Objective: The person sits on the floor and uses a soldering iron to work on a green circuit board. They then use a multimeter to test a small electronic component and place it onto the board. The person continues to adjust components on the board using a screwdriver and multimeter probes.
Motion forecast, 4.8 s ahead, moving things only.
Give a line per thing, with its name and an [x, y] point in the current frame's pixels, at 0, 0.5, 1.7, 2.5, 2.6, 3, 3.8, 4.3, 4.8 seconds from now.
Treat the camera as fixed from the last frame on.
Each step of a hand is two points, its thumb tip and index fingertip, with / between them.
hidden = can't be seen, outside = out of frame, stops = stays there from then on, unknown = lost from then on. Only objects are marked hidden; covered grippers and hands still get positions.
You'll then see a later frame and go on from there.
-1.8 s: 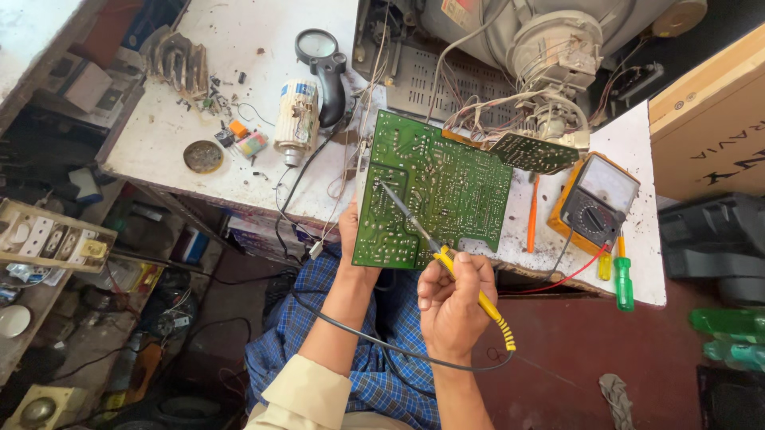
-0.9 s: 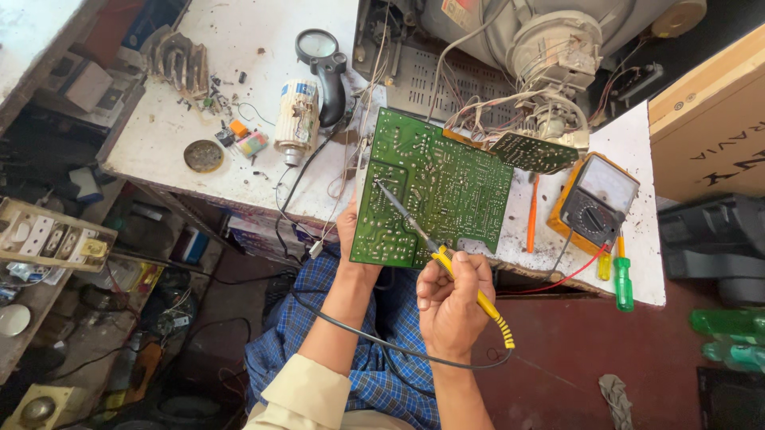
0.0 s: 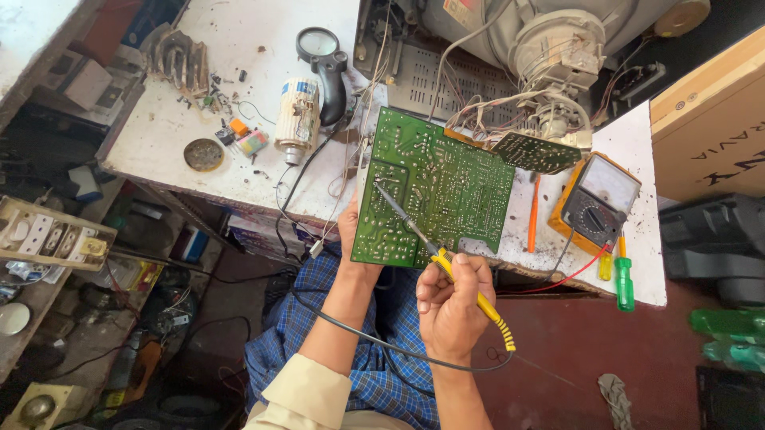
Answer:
yellow soldering iron: [448, 264] [436, 251] [541, 186] [583, 286] [579, 284] [551, 281] [421, 170] [178, 88] [166, 90]
large green circuit board: [433, 189] [420, 174] [473, 82] [484, 161] [486, 161] [480, 169] [464, 160] stops
small black three-legged transistor: hidden hidden hidden hidden hidden [375, 155] [318, 203] [248, 282] [210, 273]
left hand: [372, 192]/[381, 171] [361, 181]/[370, 159] [398, 71]/[420, 61] [392, 145]/[394, 146] [389, 144]/[393, 146] [385, 145]/[386, 148] [301, 202]/[313, 191] [243, 282]/[248, 274] [196, 264]/[201, 261]
right hand: [464, 257]/[450, 266] [447, 244]/[436, 256] [574, 166]/[559, 177] [604, 283]/[585, 287] [601, 281]/[580, 286] [576, 276]/[562, 280] [417, 172]/[422, 154] [141, 112]/[127, 83] [188, 182]/[182, 163]

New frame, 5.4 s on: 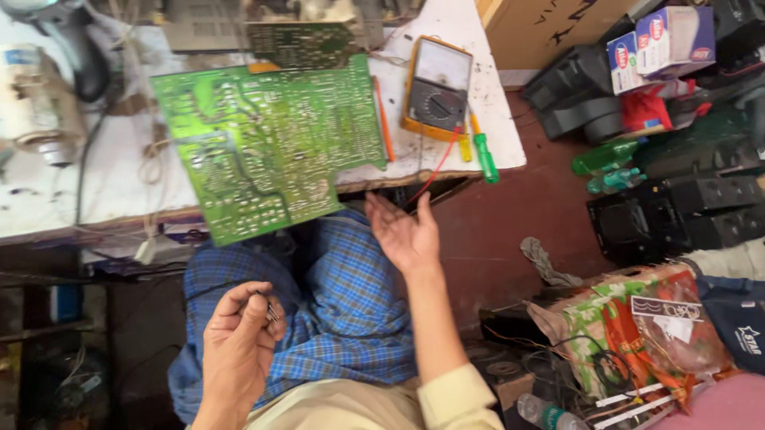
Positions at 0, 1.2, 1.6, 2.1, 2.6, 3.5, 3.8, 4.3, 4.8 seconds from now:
small black three-legged transistor: [267, 309] [288, 245] [342, 269] [391, 309] [350, 219] [359, 222] [363, 235] [374, 232] [366, 228]
red multimeter probe: hidden [446, 246] [411, 266] [434, 247] hidden hidden hidden hidden [414, 247]
black multimeter probe: hidden [429, 229] [399, 213] [426, 189] [399, 228] [392, 238] [392, 237] [391, 235] [390, 230]
left hand: [258, 301]/[265, 290] [282, 249]/[281, 234] [331, 276]/[346, 265] [386, 332]/[389, 287] [353, 229]/[352, 205] [357, 228]/[368, 209] [362, 242]/[369, 222] [370, 240]/[373, 223] [358, 231]/[367, 216]
right hand: [427, 195]/[384, 197] [433, 241]/[424, 225] [415, 236]/[402, 234] [439, 211]/[421, 214] [416, 242]/[398, 236] [404, 248]/[387, 245] [392, 263]/[382, 254] [416, 248]/[399, 237] [407, 253]/[413, 222]

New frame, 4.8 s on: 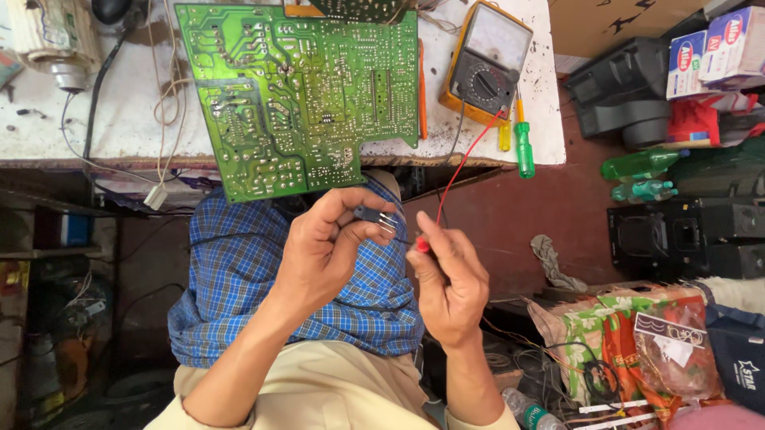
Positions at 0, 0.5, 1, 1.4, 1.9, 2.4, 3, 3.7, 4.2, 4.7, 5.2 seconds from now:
small black three-legged transistor: [375, 217] [374, 223] [372, 221] [375, 216] [374, 228] [390, 251] [428, 302] [419, 314] [442, 344] [463, 324] [447, 298]
red multimeter probe: [423, 246] [398, 238] [394, 237] [396, 239] [448, 263] [491, 258] [479, 245] [487, 248] [483, 251] [492, 261] [495, 275]
black multimeter probe: [400, 223] [399, 222] [397, 221] [396, 219] [407, 231] [470, 222] [456, 209] [466, 212] [459, 213] [469, 224] [468, 238]
left hand: [367, 218]/[379, 204] [362, 227]/[373, 209] [363, 223]/[374, 205] [364, 220]/[377, 204] [369, 235]/[375, 215] [418, 344]/[434, 329] [406, 335]/[406, 289] [417, 336]/[422, 300] [430, 350]/[437, 332] [453, 335]/[467, 301] [442, 308]/[444, 285]
right hand: [415, 251]/[427, 219] [396, 245]/[402, 228] [395, 243]/[398, 227] [396, 245]/[399, 227] [408, 255]/[409, 220] [469, 236]/[451, 234] [455, 222]/[437, 221] [468, 225]/[447, 220] [460, 226]/[441, 221] [468, 239]/[448, 227] [466, 252]/[447, 236]

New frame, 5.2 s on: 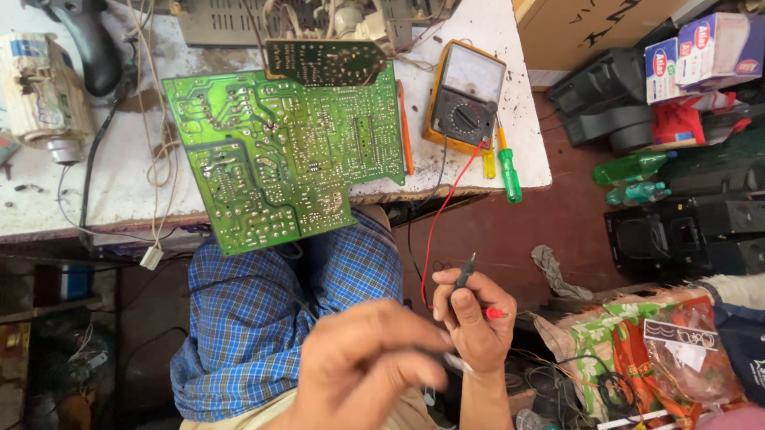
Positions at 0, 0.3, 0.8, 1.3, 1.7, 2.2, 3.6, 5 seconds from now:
small black three-legged transistor: [445, 358] [494, 400] [440, 311] [422, 277] [414, 275] [396, 259] [390, 257] [407, 267]
red multimeter probe: [494, 313] [499, 311] [502, 319] [474, 313] [464, 310] [473, 274] [419, 274] [423, 278]
black multimeter probe: [464, 277] [467, 274] [470, 283] [436, 285] [427, 283] hidden hidden [447, 247]
left hand: [441, 368]/[440, 344] [496, 423]/[498, 387] [432, 324]/[444, 298] [415, 283]/[428, 266] [408, 283]/[419, 267] [389, 263]/[398, 247] [382, 261]/[394, 247] [402, 270]/[411, 256]
right hand: [464, 293]/[444, 276] [466, 291]/[447, 276] [466, 299]/[463, 277] [437, 294]/[434, 270] [430, 291]/[427, 269] [449, 269]/[460, 244] [419, 278]/[419, 260] [440, 284]/[412, 273]

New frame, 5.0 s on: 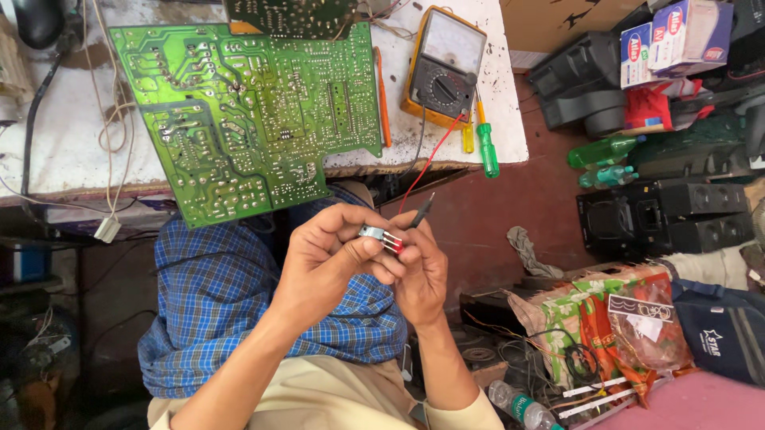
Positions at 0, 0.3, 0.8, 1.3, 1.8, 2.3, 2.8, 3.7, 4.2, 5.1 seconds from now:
small black three-legged transistor: [379, 235] [378, 239] [359, 220] [356, 224] stops
red multimeter probe: [396, 247] [395, 250] [374, 229] [375, 234] [369, 232] [367, 231] [374, 232] [368, 234] stops
black multimeter probe: [420, 216] [417, 219] [409, 246] [384, 243] [382, 246] [381, 244] [403, 237] [413, 239] [385, 238] [385, 240]
left hand: [374, 239]/[384, 224] [372, 242]/[382, 229] [352, 226]/[364, 213] [350, 227]/[360, 213] [350, 229]/[361, 213] [348, 228]/[358, 214] [352, 225]/[358, 208] [348, 221]/[356, 206] [348, 225]/[358, 211] [346, 226]/[355, 212]
right hand: [412, 253]/[385, 243] [407, 256]/[387, 242] [406, 247]/[407, 224] [387, 249]/[387, 224] [383, 254]/[385, 228] [382, 254]/[383, 226] [395, 252]/[396, 232] [416, 239]/[407, 213] [387, 245]/[386, 221] [391, 247]/[389, 227]

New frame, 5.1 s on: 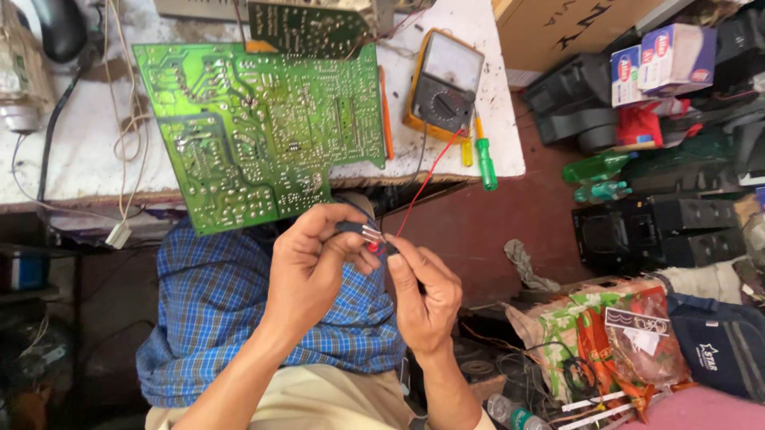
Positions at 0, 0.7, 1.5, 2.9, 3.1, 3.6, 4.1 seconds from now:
red multimeter probe: [373, 246] [369, 248] [380, 250] [390, 255] stops
black multimeter probe: [390, 248] [384, 244] [391, 272] [374, 234] stops
right hand: [396, 255]/[393, 235] [392, 251]/[387, 233] [403, 275]/[375, 263] [392, 263]/[392, 235] stops

